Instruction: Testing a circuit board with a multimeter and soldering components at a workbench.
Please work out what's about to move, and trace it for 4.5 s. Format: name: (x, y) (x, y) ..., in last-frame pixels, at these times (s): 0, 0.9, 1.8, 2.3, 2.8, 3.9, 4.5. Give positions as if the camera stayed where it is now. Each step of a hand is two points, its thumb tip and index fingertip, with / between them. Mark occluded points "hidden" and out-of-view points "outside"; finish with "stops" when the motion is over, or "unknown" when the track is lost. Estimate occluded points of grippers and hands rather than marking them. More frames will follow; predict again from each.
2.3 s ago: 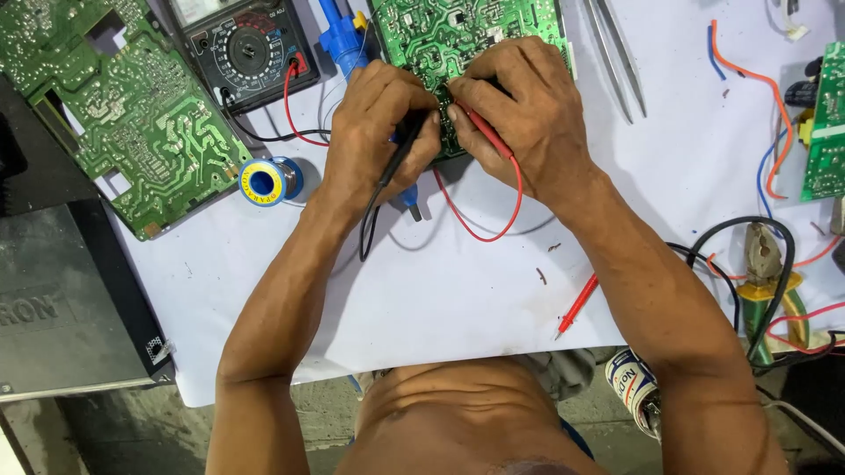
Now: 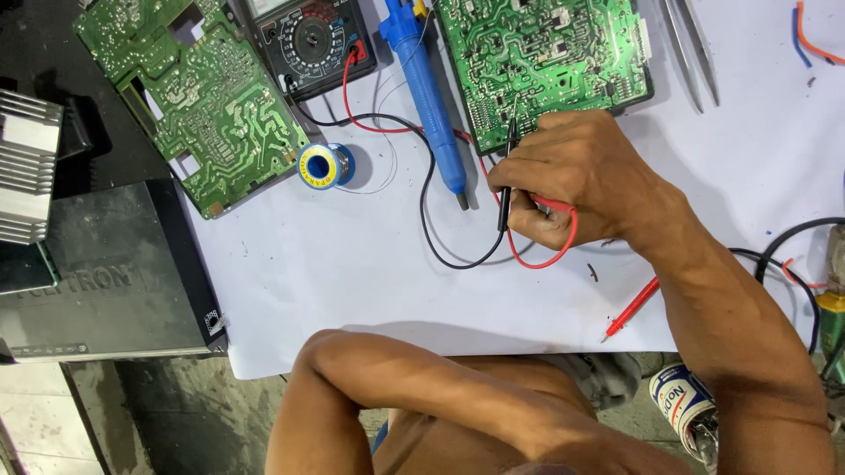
black multimeter probe: (507, 185) (420, 138) (451, 129) (444, 124) (444, 124) (446, 125) (455, 125)
red multimeter probe: (549, 203) (579, 151) (598, 100) (595, 98) (589, 100) (605, 94) (607, 95)
left hand: outside (455, 131)/(455, 113) (496, 121)/(495, 109) (486, 114)/(485, 109) (488, 114)/(485, 113) (495, 118)/(497, 111) (497, 118)/(498, 105)
right hand: (536, 187)/(514, 192) (528, 134)/(524, 104) (541, 104)/(547, 100) (540, 100)/(544, 97) (534, 101)/(538, 99) (553, 91)/(555, 100) (555, 88)/(557, 97)

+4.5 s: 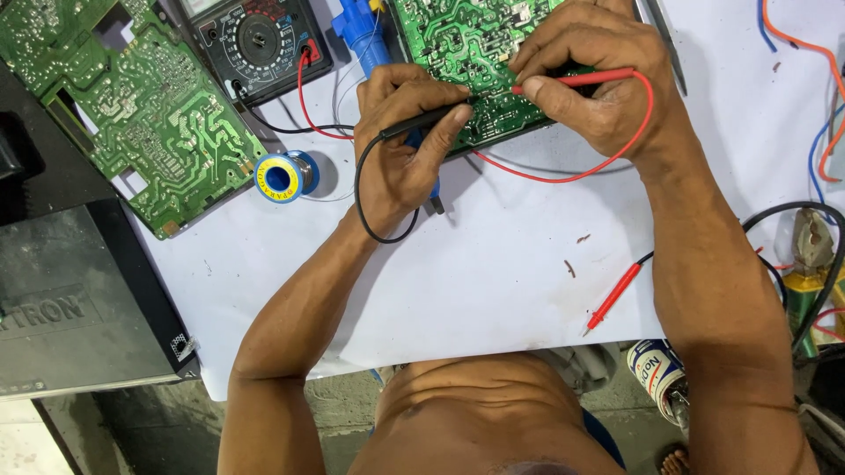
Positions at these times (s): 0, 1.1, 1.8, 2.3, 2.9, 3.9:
red multimeter probe: (577, 80) (563, 75) (544, 79) (543, 88) (533, 86) (529, 86)
left hand: (464, 110)/(465, 96) (460, 105)/(460, 97) (451, 99)/(451, 88) (449, 100)/(450, 92) (443, 98)/(442, 93) (443, 98)/(442, 93)
right hand: (523, 75)/(526, 84) (507, 68)/(509, 67) (495, 71)/(499, 66) (498, 79)/(498, 72) (485, 79)/(486, 66) (483, 73)/(481, 69)

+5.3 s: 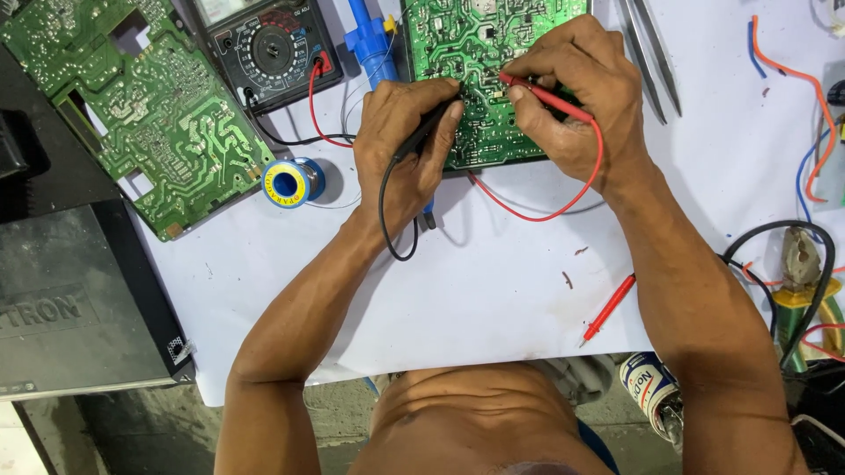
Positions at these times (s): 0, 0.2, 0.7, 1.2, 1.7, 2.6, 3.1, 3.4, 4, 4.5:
black multimeter probe: (424, 131) (428, 132) (430, 131) (437, 130) (441, 129) (440, 133) (442, 127) (440, 116) (457, 111) (453, 79)
red multimeter probe: (547, 98) (554, 98) (556, 100) (561, 94) (568, 90) (567, 82) (577, 89) (579, 86) (585, 79) (587, 73)
left hand: (459, 106)/(458, 92) (465, 109)/(462, 93) (470, 111)/(467, 91) (478, 114)/(474, 88) (480, 113)/(477, 90) (478, 115)/(474, 89) (480, 113)/(478, 90) (480, 106)/(479, 85) (494, 100)/(492, 74) (491, 78)/(489, 66)
right hand: (511, 85)/(507, 75) (517, 82)/(511, 77) (520, 82)/(514, 79) (523, 78)/(516, 77) (534, 74)/(528, 67) (532, 64)/(529, 57) (540, 77)/(534, 71) (544, 74)/(537, 66) (552, 66)/(548, 60) (551, 65)/(544, 62)

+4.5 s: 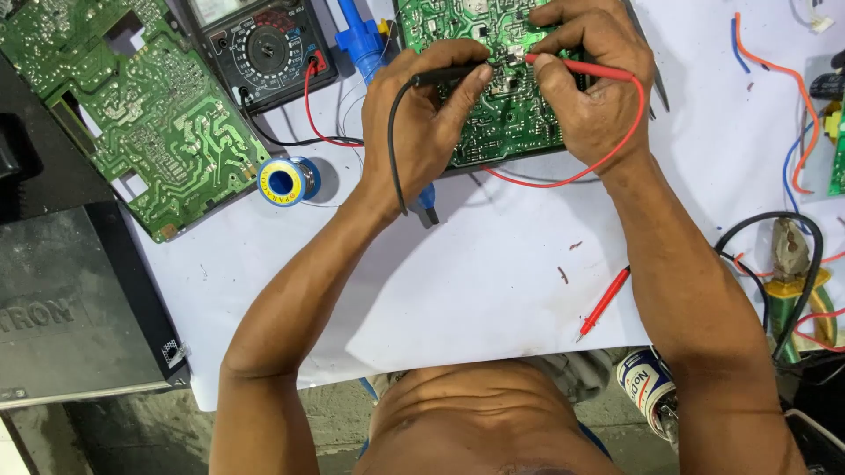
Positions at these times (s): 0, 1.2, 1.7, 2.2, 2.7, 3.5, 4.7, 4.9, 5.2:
black multimeter probe: (450, 74) (449, 90) (457, 83) (452, 77) (447, 86) (449, 91) (457, 70) stops
red multimeter probe: (581, 67) (572, 64) (576, 57) (564, 55) (574, 63) (568, 66) (565, 52) stops
left hand: (487, 71)/(485, 61) (489, 75)/(489, 54) (494, 70)/(492, 47) (489, 65)/(485, 38) (483, 72)/(484, 47) (486, 75)/(486, 51) (493, 55)/(487, 18) stops
right hand: (546, 60)/(539, 57) (537, 50)/(530, 43) (539, 39)/(537, 35) (526, 41)/(529, 26) (535, 42)/(534, 28) (525, 48)/(525, 32) (529, 39)/(531, 12) stops

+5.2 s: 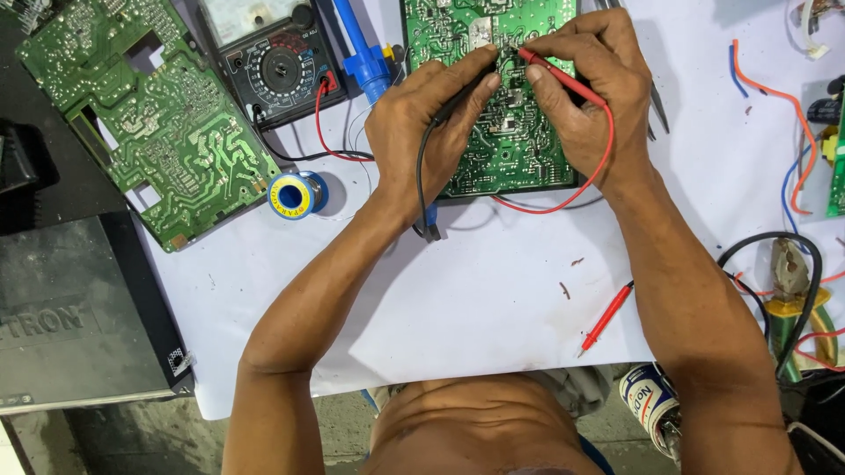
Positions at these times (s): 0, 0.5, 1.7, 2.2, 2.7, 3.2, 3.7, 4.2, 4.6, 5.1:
black multimeter probe: (461, 96) (461, 95) (460, 96) (460, 96) (458, 91) (457, 96) (460, 92) (462, 92) (464, 94) (476, 116)
red multimeter probe: (562, 78) (563, 79) (561, 79) (565, 77) (560, 74) (568, 79) (572, 80) (575, 80) (576, 81) (589, 87)
left hand: (494, 80)/(488, 48) (494, 81)/(488, 50) (495, 81)/(489, 49) (493, 82)/(488, 50) (492, 76)/(488, 44) (492, 83)/(488, 57) (496, 80)/(489, 48) (495, 82)/(491, 51) (499, 85)/(494, 53) (513, 99)/(512, 71)
right hand: (527, 63)/(530, 40) (530, 61)/(531, 41) (530, 62)/(530, 42) (531, 59)/(532, 41) (527, 59)/(530, 35) (535, 59)/(533, 43) (538, 60)/(536, 49) (544, 57)/(543, 50) (542, 59)/(541, 54) (560, 77)/(552, 73)

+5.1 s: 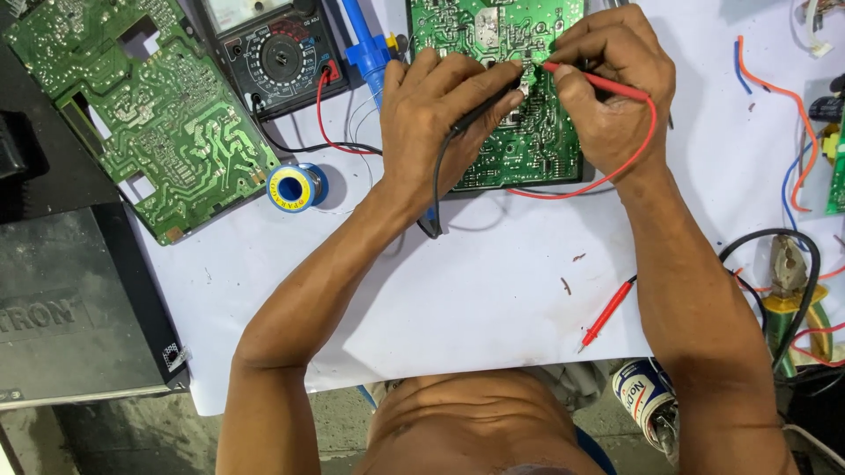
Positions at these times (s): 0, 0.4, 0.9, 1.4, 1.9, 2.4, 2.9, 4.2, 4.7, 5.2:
red multimeter probe: (597, 80) (598, 82) (597, 81) (616, 83) (615, 78) (616, 83) (613, 87) (626, 89) (617, 89) (615, 90)
left hand: (520, 91)/(520, 62) (512, 90)/(511, 65) (510, 94)/(512, 69) (515, 107)/(517, 83) (516, 109)/(520, 86) (515, 114)/(519, 91) (516, 115)/(520, 93) (524, 117)/(530, 93) (518, 114)/(520, 96) (514, 114)/(517, 99)
right hand: (567, 70)/(559, 65) (562, 69)/(556, 69) (562, 73)/(554, 71) (575, 83)/(564, 79) (572, 76)/(565, 79) (574, 85)/(562, 86) (569, 82)/(564, 83) (576, 90)/(572, 87) (567, 92)/(563, 87) (565, 94)/(560, 86)

